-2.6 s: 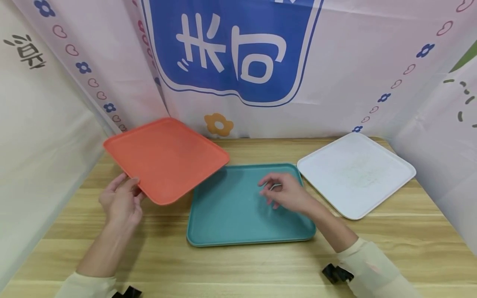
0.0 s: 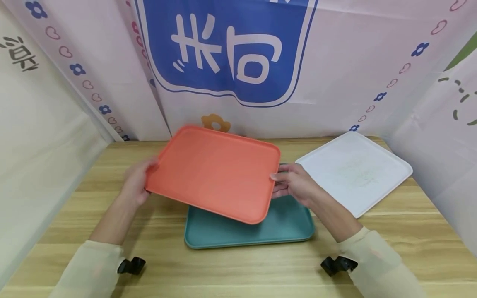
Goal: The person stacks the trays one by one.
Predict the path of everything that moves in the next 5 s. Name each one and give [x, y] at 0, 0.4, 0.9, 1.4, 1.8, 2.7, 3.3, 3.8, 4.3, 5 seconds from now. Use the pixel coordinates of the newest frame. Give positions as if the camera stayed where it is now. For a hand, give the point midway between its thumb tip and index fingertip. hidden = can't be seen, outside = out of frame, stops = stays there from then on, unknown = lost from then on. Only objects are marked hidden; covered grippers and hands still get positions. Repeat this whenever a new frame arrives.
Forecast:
orange tray: [215, 172] [225, 179] [232, 179] [239, 180] [243, 183] [247, 193] [246, 198] [246, 199] stops
right hand: [261, 176] [273, 178] [279, 177] [286, 174] [289, 174] [292, 177] [291, 180] [290, 183] stops

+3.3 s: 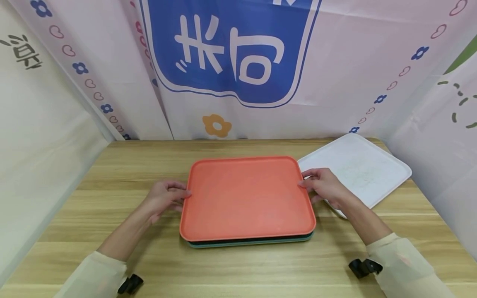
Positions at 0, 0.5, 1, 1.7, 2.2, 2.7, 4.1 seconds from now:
right hand: [291, 181] [291, 183] [291, 185] [292, 187] [293, 186] [293, 187] [329, 176]

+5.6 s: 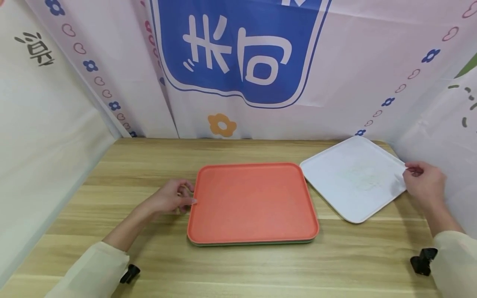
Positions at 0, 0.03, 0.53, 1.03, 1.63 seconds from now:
right hand: [399, 168] [399, 168] [408, 174] stops

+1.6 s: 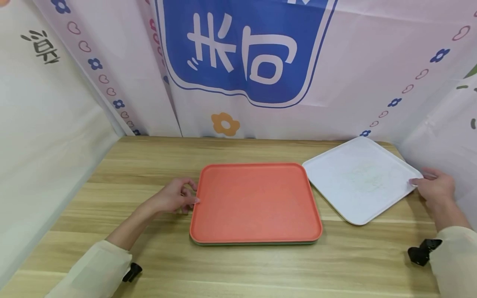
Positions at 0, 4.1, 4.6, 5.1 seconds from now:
white tray: [362, 178] [370, 168] [357, 157] [344, 154]
left hand: [193, 196] [311, 166] [295, 155] [281, 149]

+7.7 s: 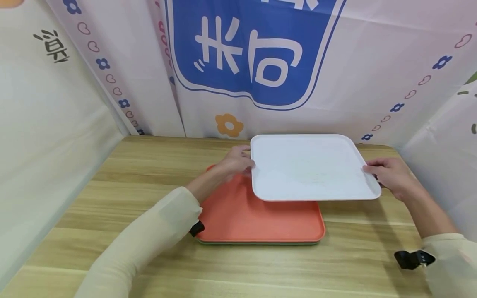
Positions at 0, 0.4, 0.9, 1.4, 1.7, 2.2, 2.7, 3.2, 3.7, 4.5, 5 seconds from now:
white tray: [311, 166] [305, 168] [298, 170] [290, 171] [286, 173] [277, 177] [272, 179] [268, 184] [263, 188] [259, 192] [259, 195]
left hand: [248, 157] [243, 159] [236, 160] [229, 162] [224, 163] [216, 165] [211, 167] [208, 170] [203, 173] [198, 178] [199, 181]
right hand: [357, 165] [351, 165] [343, 166] [335, 169] [330, 171] [322, 175] [317, 177] [314, 182] [309, 184] [306, 189] [306, 190]

